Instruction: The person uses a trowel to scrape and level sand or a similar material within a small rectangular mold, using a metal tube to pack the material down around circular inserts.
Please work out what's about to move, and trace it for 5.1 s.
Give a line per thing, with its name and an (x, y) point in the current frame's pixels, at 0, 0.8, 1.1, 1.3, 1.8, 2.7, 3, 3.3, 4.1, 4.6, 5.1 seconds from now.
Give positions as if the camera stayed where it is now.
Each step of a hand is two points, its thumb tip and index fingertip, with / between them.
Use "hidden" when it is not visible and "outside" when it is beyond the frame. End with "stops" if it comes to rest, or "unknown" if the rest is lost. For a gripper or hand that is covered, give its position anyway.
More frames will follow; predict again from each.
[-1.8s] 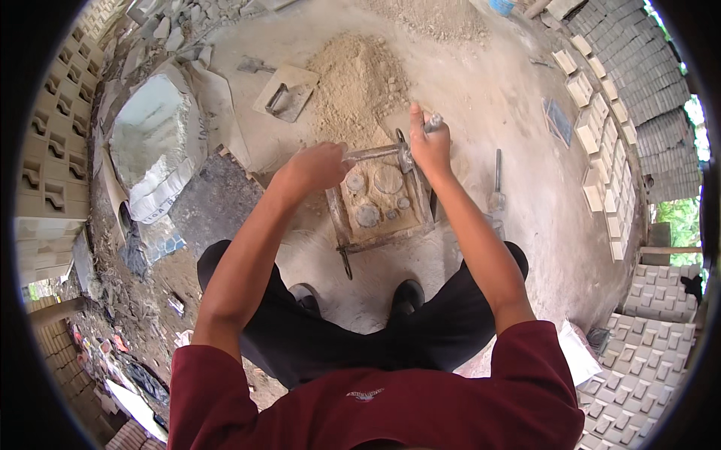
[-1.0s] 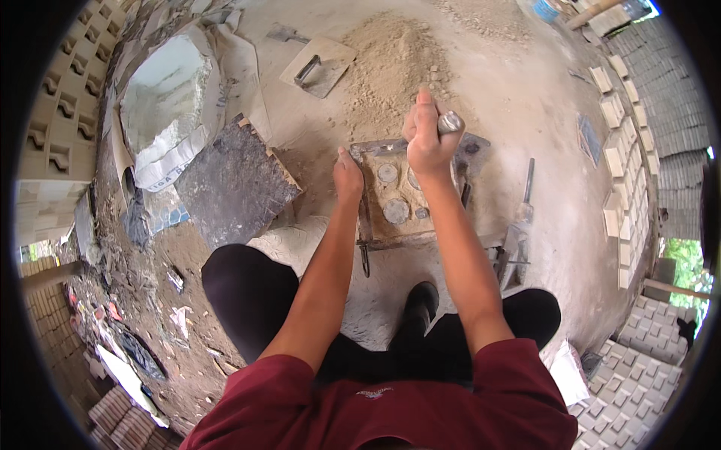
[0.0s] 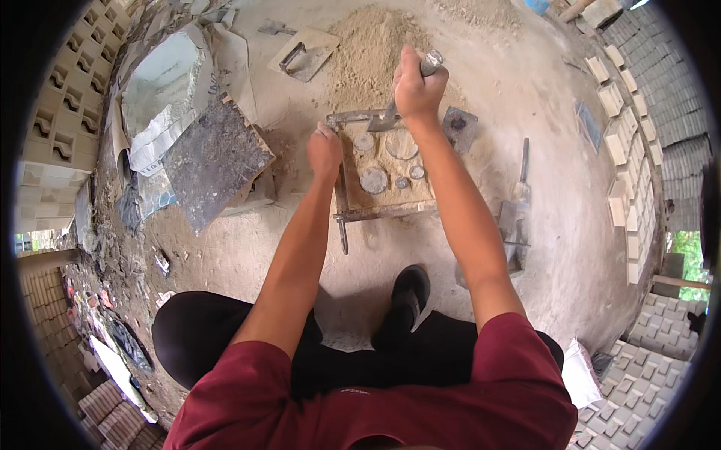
metal tube tamper with flat blade: (399, 99) (426, 103) (417, 104) (403, 114) (393, 129) (355, 115) (359, 133) (358, 153) (362, 179) (355, 149) (370, 139)
left hand: (322, 124)/(329, 138) (320, 125)/(326, 137) (320, 124)/(328, 138) (322, 125)/(329, 140) (323, 126)/(330, 140) (320, 141)/(336, 153) (314, 139)/(331, 146) (325, 129)/(337, 139) (330, 130)/(338, 150) stops
right hand: (407, 46)/(407, 76) (440, 51)/(443, 78) (425, 57)/(430, 85) (410, 70)/(423, 95) (396, 81)/(407, 110) (360, 46)/(364, 87) (366, 57)/(361, 109) (363, 84)/(368, 137) (371, 124)/(367, 164) (366, 74)/(368, 120) (365, 76)/(385, 109)

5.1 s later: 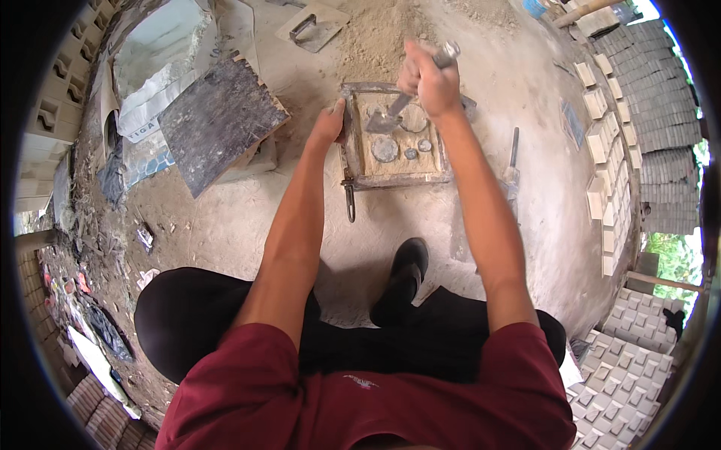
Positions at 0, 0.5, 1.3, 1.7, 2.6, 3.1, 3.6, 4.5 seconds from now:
metal tube tamper with flat blade: (403, 100) (459, 101) (570, 155) (570, 163) (538, 177) (557, 201) (538, 190) (471, 151)
right hand: (407, 43)/(421, 74) (458, 72)/(449, 101) (466, 90)/(482, 111) (466, 80)/(470, 108) (502, 108)/(494, 133) (491, 123)/(496, 148) (443, 113)/(448, 142) (460, 124)/(472, 146)

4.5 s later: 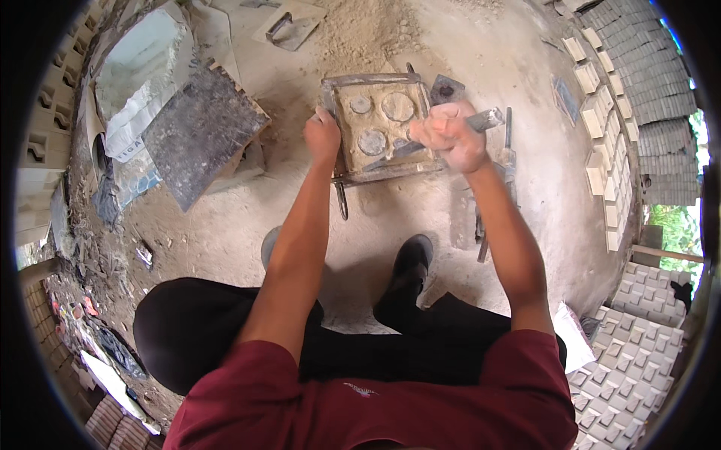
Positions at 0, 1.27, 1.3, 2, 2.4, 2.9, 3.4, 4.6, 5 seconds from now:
metal tube tamper with flat blade: (417, 144) (436, 117) (438, 115) (508, 100) (480, 126) (475, 142) stops
square-bladed trowel with dark handle: (447, 94) (447, 94) (447, 94) (447, 94) (447, 94) (447, 94) (477, 99) (461, 84) (464, 83)
left hand: (317, 103)/(325, 119) (319, 101)/(328, 121) (318, 101)/(325, 118) (429, 69)/(415, 61) (416, 74)/(404, 67) (421, 79)/(412, 72) (397, 66)/(389, 63) (381, 57)/(376, 59) (395, 69)/(388, 63)
right hand: (443, 107)/(458, 129) (447, 90)/(467, 104) (446, 80)/(465, 96) (485, 38)/(490, 62) (491, 78)/(491, 94) (474, 118)/(480, 120) (453, 117)/(456, 120) (458, 113)/(459, 114) (458, 108)/(457, 119)

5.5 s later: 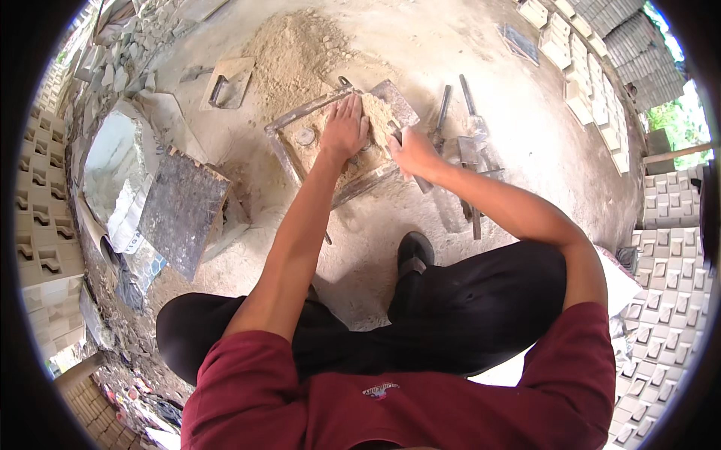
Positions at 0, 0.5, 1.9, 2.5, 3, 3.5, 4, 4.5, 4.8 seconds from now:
square-bladed trowel with dark handle: (391, 115) (378, 96) (339, 60) (332, 51) (296, 100) (330, 86) (347, 60) (357, 66) (367, 67)
left hand: (365, 115)/(355, 95) (369, 123)/(351, 100) (322, 95)/(303, 88) (276, 96)/(274, 86) (269, 117)/(267, 117) (313, 113)/(286, 106) (341, 119)/(327, 97) (335, 121)/(307, 106) (361, 102)/(345, 84)
right hand: (388, 137)/(400, 156) (379, 132)/(395, 130) (353, 85)/(359, 90) (358, 61)/(363, 71) (327, 99)/(332, 95) (357, 104)/(361, 99) (371, 88)/(373, 73) (381, 93)/(386, 81) (387, 93)/(393, 86)

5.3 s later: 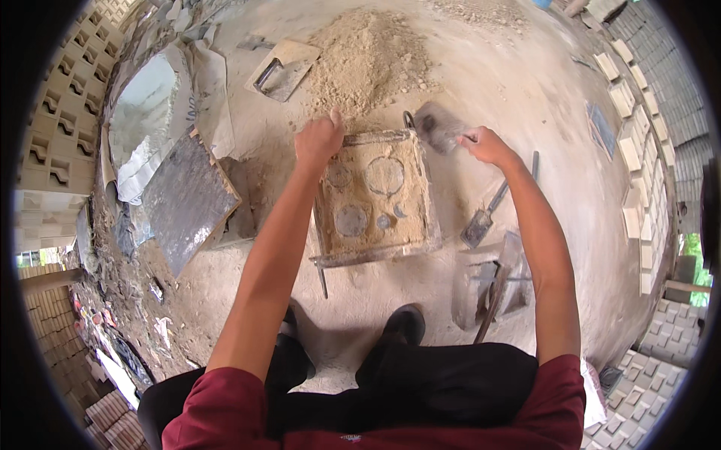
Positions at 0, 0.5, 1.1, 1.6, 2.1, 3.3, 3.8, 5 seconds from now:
square-bladed trowel with dark handle: (443, 128) (384, 120) (364, 101) (364, 154) (366, 191) (354, 221) (431, 181) (421, 165)
left hand: (337, 108)/(326, 118) (348, 103)/(341, 110) (317, 83)/(324, 93) (296, 129)/(314, 123) (300, 176)/(317, 160) (293, 200)/(310, 183) (407, 234)/(395, 194) (345, 231)/(354, 191)
right hand: (456, 139)/(463, 145) (414, 117)/(420, 121) (390, 96)/(404, 103) (404, 159)/(411, 162) (408, 206)/(411, 198) (400, 249)/(401, 225) (462, 235)/(467, 211) (447, 215)/(456, 200)

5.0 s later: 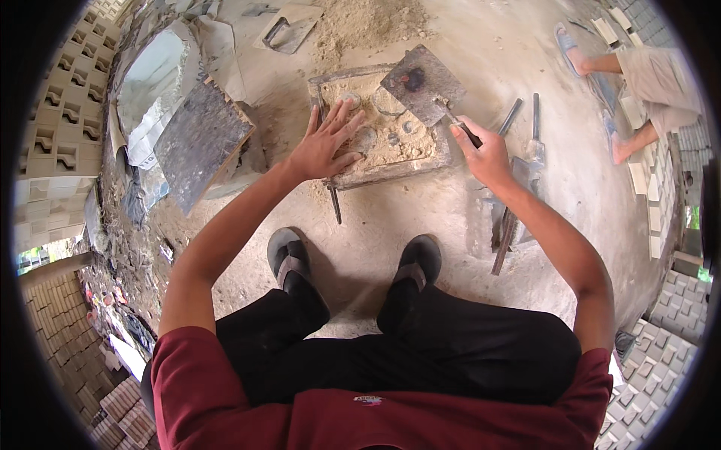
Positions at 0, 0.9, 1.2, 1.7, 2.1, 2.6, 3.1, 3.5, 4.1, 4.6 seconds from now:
square-bladed trowel with dark handle: (426, 88) (447, 90) (404, 51) (412, 33) (394, 12) (407, 16) (411, 19) (423, 24) (376, 82) (364, 96)
left hand: (357, 154)/(365, 115) (367, 68)/(350, 52) (370, 66)/(355, 61) (370, 66)/(354, 63) (371, 66)/(356, 65) (370, 67)/(355, 66) (373, 68)/(356, 67) (375, 67)/(359, 66) (308, 72)/(323, 66) (320, 89)/(333, 76)
right hand: (454, 129)/(461, 121) (458, 95)/(466, 106) (413, 51)/(421, 62) (410, 37)/(415, 35) (409, 40)/(411, 35) (418, 40)/(421, 34) (410, 33)/(415, 40) (423, 31)/(426, 38) (378, 115)/(379, 114) (357, 148)/(368, 134)

